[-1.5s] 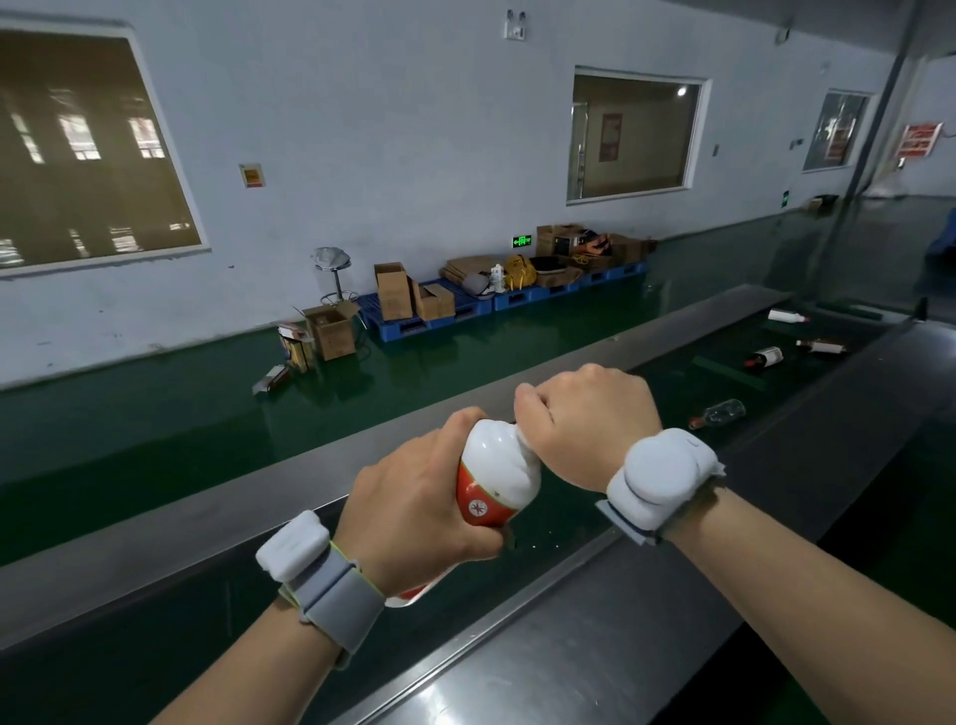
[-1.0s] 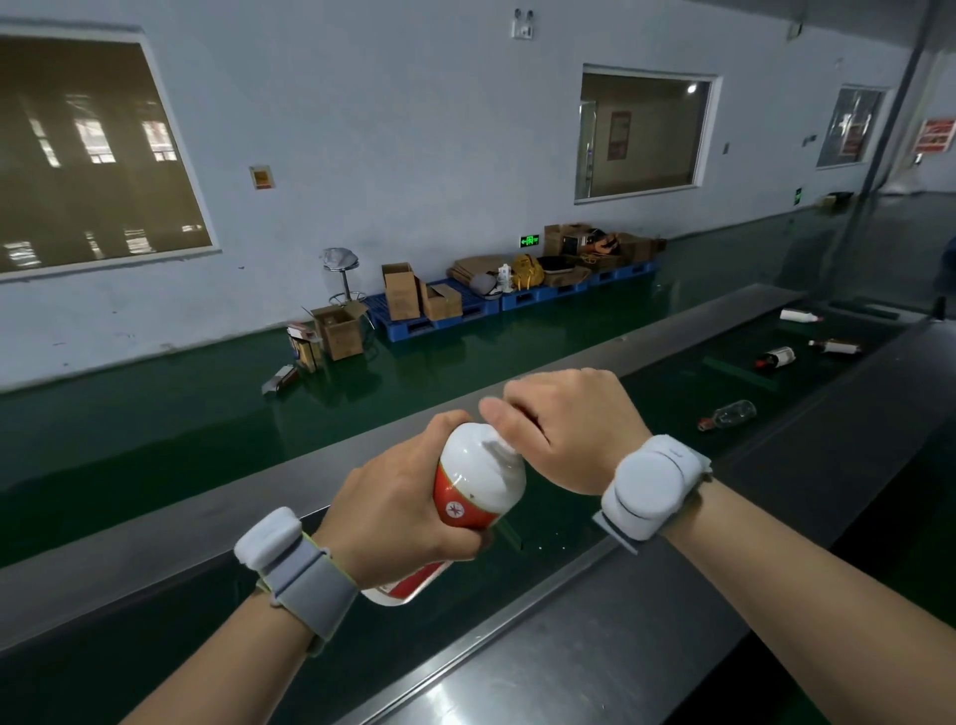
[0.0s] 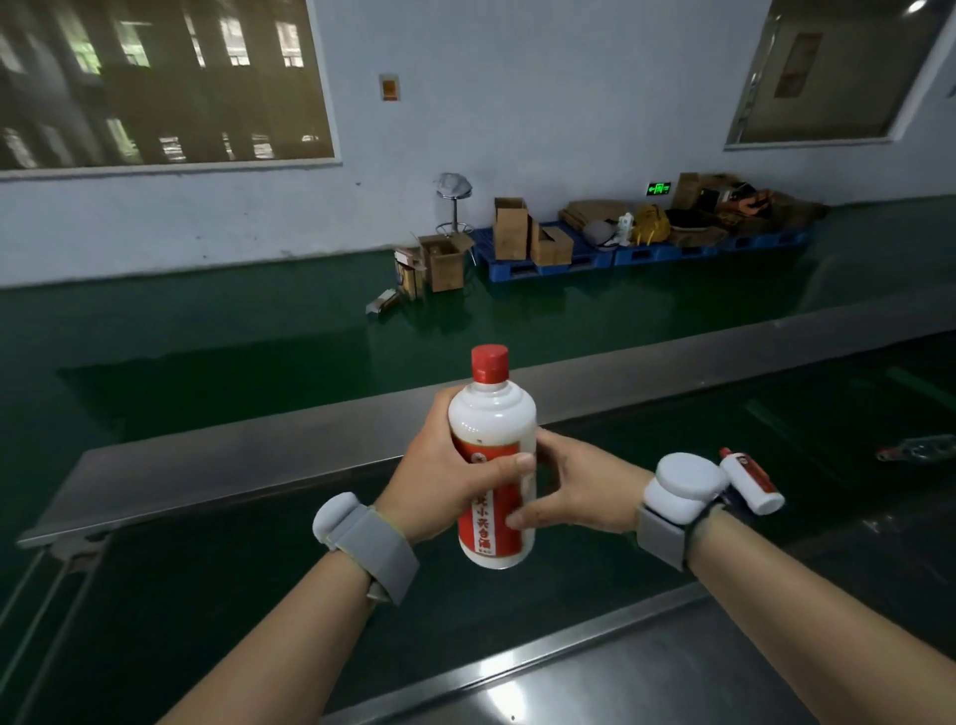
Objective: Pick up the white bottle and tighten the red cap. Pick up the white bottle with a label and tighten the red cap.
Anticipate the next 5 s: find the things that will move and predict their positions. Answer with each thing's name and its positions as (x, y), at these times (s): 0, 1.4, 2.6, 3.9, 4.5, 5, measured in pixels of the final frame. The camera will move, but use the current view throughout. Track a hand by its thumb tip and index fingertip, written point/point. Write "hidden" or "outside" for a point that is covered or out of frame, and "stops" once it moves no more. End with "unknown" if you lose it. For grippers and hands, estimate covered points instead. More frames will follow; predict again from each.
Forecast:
white bottle with red label: (493, 471) (460, 513) (458, 527) stops
small red cap: (490, 362) (457, 477) (455, 498) (473, 472) hidden hidden
left hand: (531, 465)/(494, 392) (475, 503)/(458, 480) (471, 527)/(449, 496) (571, 503)/(556, 468) (740, 482)/(715, 455) (755, 488)/(735, 465)
right hand: (506, 523)/(488, 441) (465, 514)/(461, 482) (468, 532)/(462, 508) (597, 526)/(600, 484) (767, 483)/(758, 457) (765, 485)/(754, 464)

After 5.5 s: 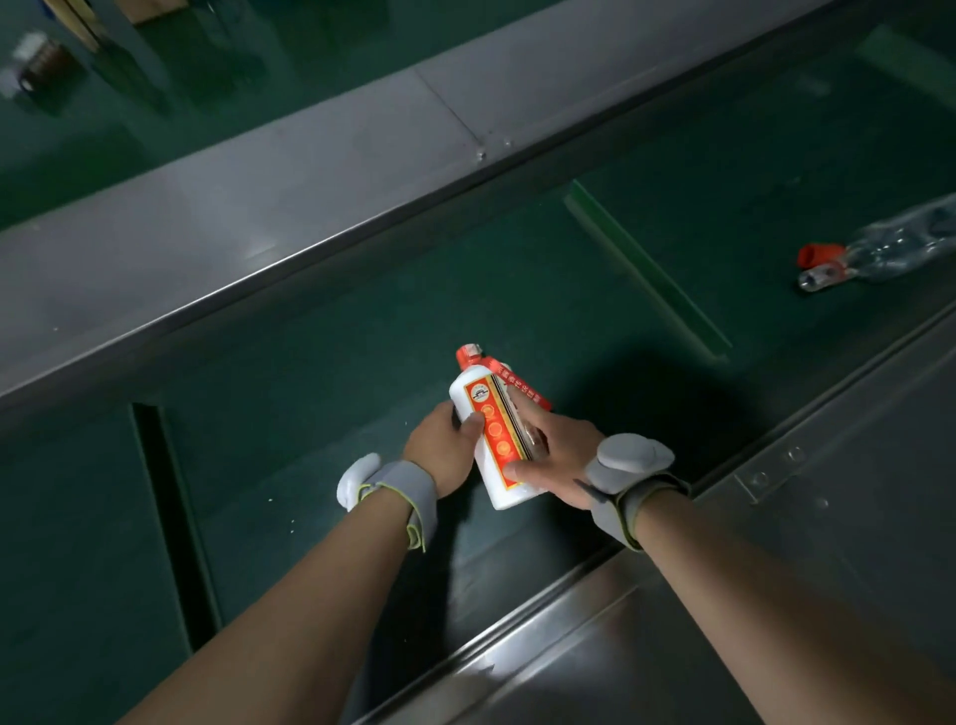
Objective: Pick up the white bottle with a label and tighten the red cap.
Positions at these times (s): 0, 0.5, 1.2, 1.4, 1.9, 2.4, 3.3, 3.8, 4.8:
white bottle with orange label and red ribbon: (497, 429) (477, 436) (268, 545) (100, 690) (19, 675) (393, 398) (372, 381) (386, 408) (378, 424)
left hand: (480, 411)/(474, 412) (465, 428)/(462, 423) (199, 687)/(233, 476) outside/(74, 557) outside (267, 320)/(371, 326) (378, 406)/(330, 328) (386, 435)/(343, 370) (348, 490)/(329, 441)
right hand: (503, 468)/(512, 383) (469, 509)/(487, 437) outside/(60, 426) unknown

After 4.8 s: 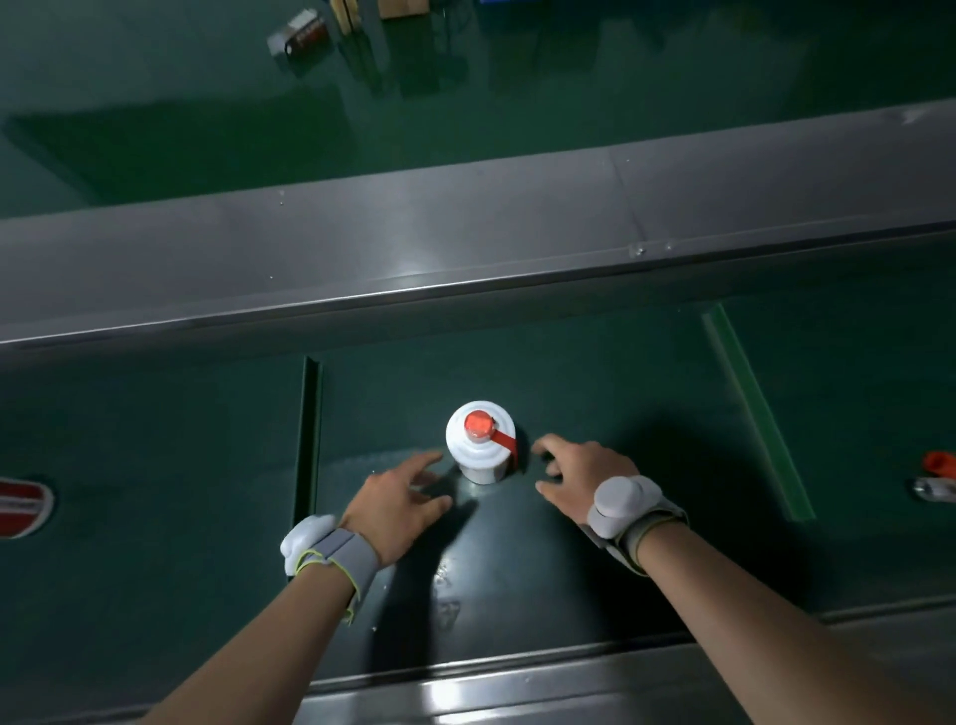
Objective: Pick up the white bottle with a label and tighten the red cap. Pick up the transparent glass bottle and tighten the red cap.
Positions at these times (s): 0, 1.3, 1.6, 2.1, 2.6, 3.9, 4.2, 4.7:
transparent glass bottle: (937, 489) (937, 489) (937, 489) (909, 485) (868, 472) (814, 491) (817, 493) outside
tall red cap: (940, 463) (940, 463) (940, 463) (940, 463) (940, 463) (934, 452) outside outside
left hand: (449, 501)/(445, 456) (755, 601)/(737, 544) outside/(930, 523) outside outside/(949, 454) outside/(945, 436) outside outside
right hand: (536, 478)/(532, 449) (839, 599)/(823, 564) outside outside outside (946, 469)/(930, 434) outside outside

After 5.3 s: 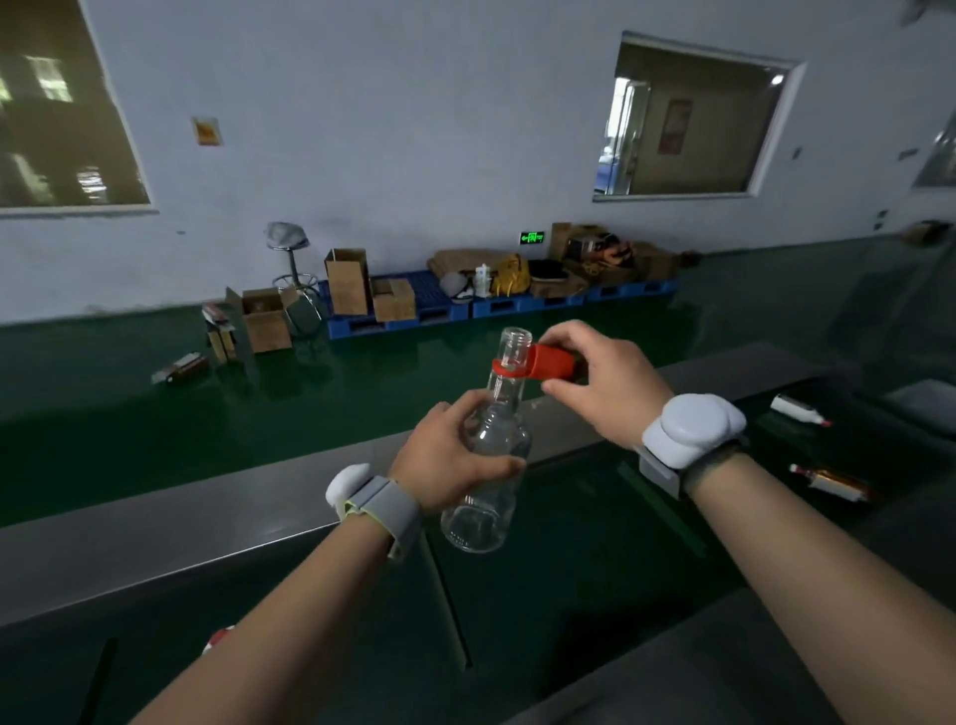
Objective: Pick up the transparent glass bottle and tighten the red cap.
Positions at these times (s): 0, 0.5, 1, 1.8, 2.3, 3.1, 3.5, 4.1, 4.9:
transparent glass bottle: (491, 456) (485, 438) (473, 438) (465, 430) (461, 431) (478, 434) (484, 438) (502, 436) (538, 494)
tall red cap: (551, 362) (584, 324) (558, 357) (549, 348) (541, 341) (560, 343) (566, 357) (579, 328) (588, 398)
left hand: (526, 464)/(506, 401) (529, 459)/(512, 367) (502, 474)/(493, 363) (499, 470)/(492, 357) (491, 465)/(479, 355) (513, 472)/(501, 359) (519, 478)/(509, 362) (538, 471)/(524, 366) (581, 509)/(559, 424)
right hand: (539, 385)/(537, 341) (570, 353)/(570, 300) (560, 377)/(513, 335) (531, 320)/(532, 321) (524, 346)/(536, 333) (542, 321)/(564, 343) (544, 318)/(560, 330) (545, 309)/(563, 329) (550, 430)/(558, 374)

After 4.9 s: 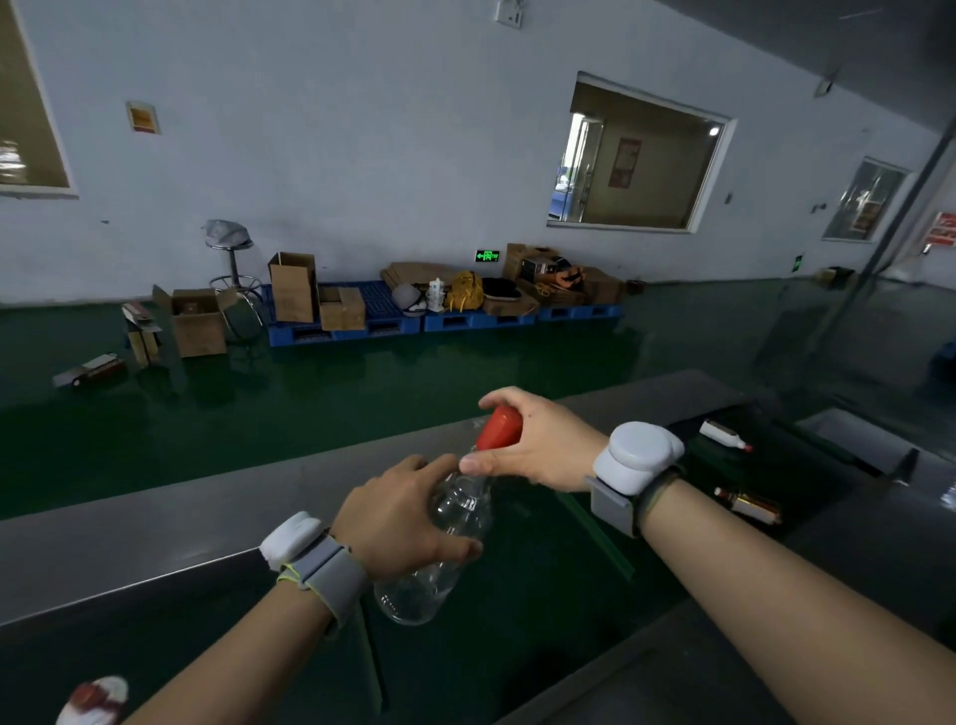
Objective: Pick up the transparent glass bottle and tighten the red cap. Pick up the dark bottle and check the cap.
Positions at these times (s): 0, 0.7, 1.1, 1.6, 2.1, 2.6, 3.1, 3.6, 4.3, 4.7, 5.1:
transparent glass bottle: (445, 531) (514, 545) (497, 564) (489, 570) (487, 572) stops
tall red cap: (500, 429) (524, 475) (500, 511) (493, 533) (492, 537) (496, 529) (496, 529) hidden hidden hidden hidden
dark bottle with red cap: (653, 513) (653, 513) (653, 513) (653, 513) (653, 513) (653, 513) (653, 513) (653, 513) (649, 517) (646, 521) (671, 481)
left hand: (486, 549)/(472, 455) (545, 536)/(523, 505) (516, 563)/(502, 533) (504, 575)/(490, 545) (503, 572)/(481, 538) (527, 584)/(509, 556) (591, 584)/(573, 549) (671, 538)/(652, 518) (665, 538)/(646, 537) (663, 539)/(644, 540) (687, 480)/(663, 471)
right hand: (455, 464)/(473, 402) (544, 552)/(523, 519) (514, 569)/(501, 538) (502, 577)/(493, 544) (505, 576)/(499, 551) (546, 566)/(535, 547) (630, 576)/(617, 553) (698, 531)/(681, 513) (668, 526)/(641, 494) (664, 525)/(640, 501) (680, 488)/(662, 470)

